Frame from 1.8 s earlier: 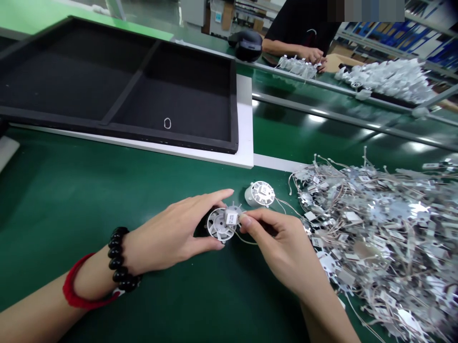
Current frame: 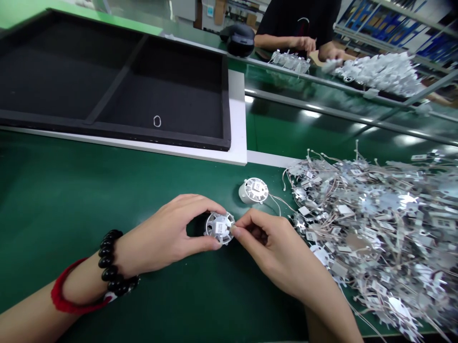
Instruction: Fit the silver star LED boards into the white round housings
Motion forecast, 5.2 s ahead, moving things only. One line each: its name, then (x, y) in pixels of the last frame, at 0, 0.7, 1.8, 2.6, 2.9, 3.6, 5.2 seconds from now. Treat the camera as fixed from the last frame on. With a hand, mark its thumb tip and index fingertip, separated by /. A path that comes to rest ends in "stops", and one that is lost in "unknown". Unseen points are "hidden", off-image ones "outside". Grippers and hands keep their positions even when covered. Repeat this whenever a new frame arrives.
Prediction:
silver star LED board: (221, 228) (218, 232) (221, 234) (210, 223) (211, 222) (209, 223) (233, 200)
white round housing: (219, 229) (218, 233) (216, 238) (209, 225) (210, 224) (209, 225) (230, 202)
white round housing with fitted LED board: (254, 191) (254, 191) (254, 191) (254, 191) (254, 191) (254, 191) (243, 174)
left hand: (225, 242)/(224, 217) (221, 241)/(225, 222) (226, 255)/(230, 225) (203, 234)/(209, 227) (200, 223)/(208, 227) (214, 244)/(226, 209) (198, 229)/(218, 201)
right hand: (232, 226)/(235, 241) (239, 229)/(234, 237) (238, 228)/(234, 232) (229, 222)/(225, 228) (227, 224)/(224, 230) (234, 220)/(233, 225) (222, 219)/(222, 186)

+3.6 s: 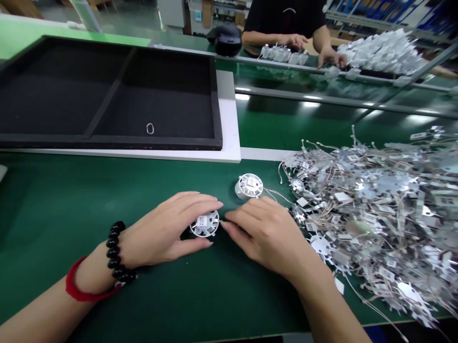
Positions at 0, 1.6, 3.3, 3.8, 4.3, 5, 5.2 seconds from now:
silver star LED board: (205, 222) (226, 197) hidden hidden hidden hidden hidden
white round housing: (205, 224) (224, 200) hidden hidden hidden hidden hidden
white round housing with fitted LED board: (249, 187) (235, 172) hidden hidden hidden hidden hidden
silver star LED board: hidden hidden hidden hidden (199, 192) (191, 202) (183, 205)
left hand: (211, 241)/(221, 207) (189, 227)/(206, 198) unknown
right hand: (229, 216)/(229, 222) (217, 217)/(216, 185) (290, 145)/(287, 135) (279, 162)/(284, 162) (194, 187)/(216, 194) (198, 201)/(197, 209) (188, 214)/(188, 203)

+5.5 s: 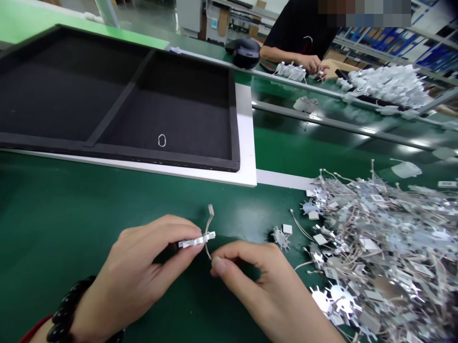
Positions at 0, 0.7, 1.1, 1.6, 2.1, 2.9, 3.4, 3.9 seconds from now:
silver star LED board: (197, 240) (199, 265) (192, 236) (194, 217) (203, 225) (173, 199) stops
silver star LED board: (281, 237) (281, 237) (281, 237) (282, 237) (283, 236) (283, 223) (246, 247) (225, 243)
left hand: (196, 237)/(202, 242) (187, 257)/(200, 263) (191, 233)/(196, 237) (189, 222)/(192, 224) (193, 234)/(200, 227) (175, 207)/(194, 198) (208, 247)/(225, 224) (200, 235)/(212, 231)
right hand: (209, 263)/(202, 276) (189, 309)/(189, 306) (185, 301)/(186, 284) (243, 236)/(231, 235) (277, 234)/(266, 221) (284, 224)/(273, 211) (247, 246)/(240, 227) (229, 241)/(217, 228)

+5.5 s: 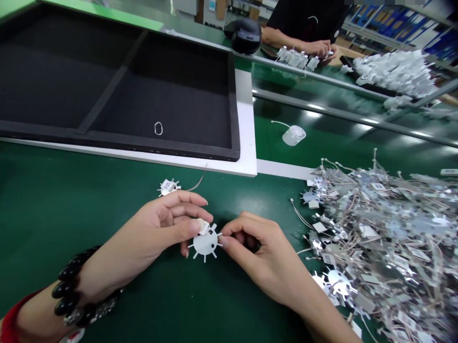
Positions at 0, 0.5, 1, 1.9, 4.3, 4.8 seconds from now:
silver star LED board: (205, 242) (219, 236) (208, 220) (267, 196) (298, 206) (282, 228)
white round housing: (293, 135) (293, 135) (293, 135) (293, 135) (230, 252) (226, 241)
left hand: (213, 221)/(204, 207) (223, 228)/(223, 239) (209, 207)/(211, 205) unknown
right hand: (220, 236)/(218, 246) (226, 231)/(226, 243) (229, 226)/(219, 229) (280, 200)/(270, 219) (314, 206)/(309, 234) (306, 234)/(296, 259)

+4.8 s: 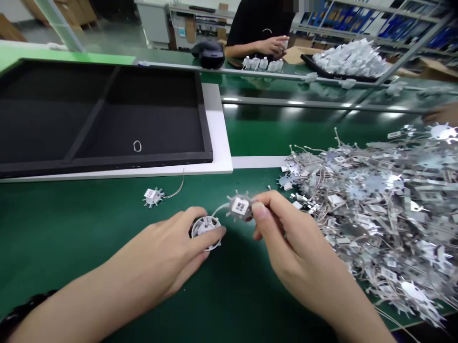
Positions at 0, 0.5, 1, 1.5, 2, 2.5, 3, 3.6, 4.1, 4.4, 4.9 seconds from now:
silver star LED board: (240, 207) (224, 245) (228, 257) (239, 257) (204, 248) (199, 249) (200, 249) (198, 244) (199, 246) (199, 246) (194, 224)
white round housing: (206, 233) (212, 235) (205, 250) (201, 253) (198, 252) (199, 252) (202, 253) (200, 248) (199, 247) (200, 248) (194, 237)
left hand: (197, 245)/(218, 236) (208, 242)/(215, 221) (198, 256)/(209, 239) (196, 268)/(210, 240) (201, 270)/(200, 232) (196, 264)/(198, 240) (200, 276)/(207, 236) (196, 260)/(205, 233) (196, 258)/(209, 240) (199, 256)/(209, 231) (196, 246)/(204, 221)
right hand: (257, 206)/(254, 230) (225, 226)/(230, 246) (229, 238)/(240, 258) (239, 240)/(249, 258) (210, 234)/(211, 258) (209, 246)/(214, 256) (211, 247)/(216, 256) (221, 243)/(217, 252) (222, 243)/(220, 257) (220, 244)/(220, 258) (203, 251)/(204, 220)

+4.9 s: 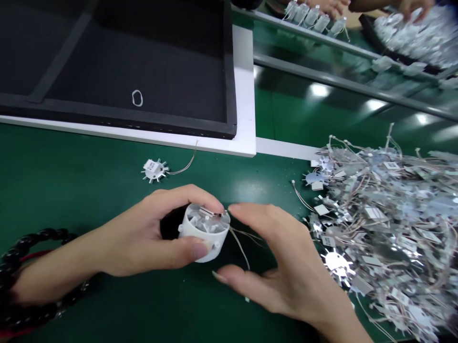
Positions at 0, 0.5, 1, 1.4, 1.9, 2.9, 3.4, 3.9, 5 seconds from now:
silver star LED board: (154, 170) (154, 170) (154, 170) (153, 169) (156, 169) hidden hidden (168, 178) (158, 183)
silver star LED board: (208, 217) (209, 216) (209, 216) (230, 158) stops
white round housing: (205, 232) (207, 224) (209, 218) (228, 162) stops
silver star LED board: hidden hidden hidden hidden hidden hidden (336, 184) (326, 178) (218, 231)
left hand: (211, 249)/(223, 217) (214, 247)/(222, 203) (194, 205)/(197, 175) (156, 174)/(150, 158) (158, 182)/(155, 161) unknown
right hand: (220, 260)/(224, 218) (228, 231)/(222, 220) (217, 224)/(214, 213) (247, 188)/(251, 191) (231, 208)/(227, 197) (324, 187)/(319, 181) (356, 174)/(344, 173) (332, 186)/(321, 179) (238, 222)/(230, 214)

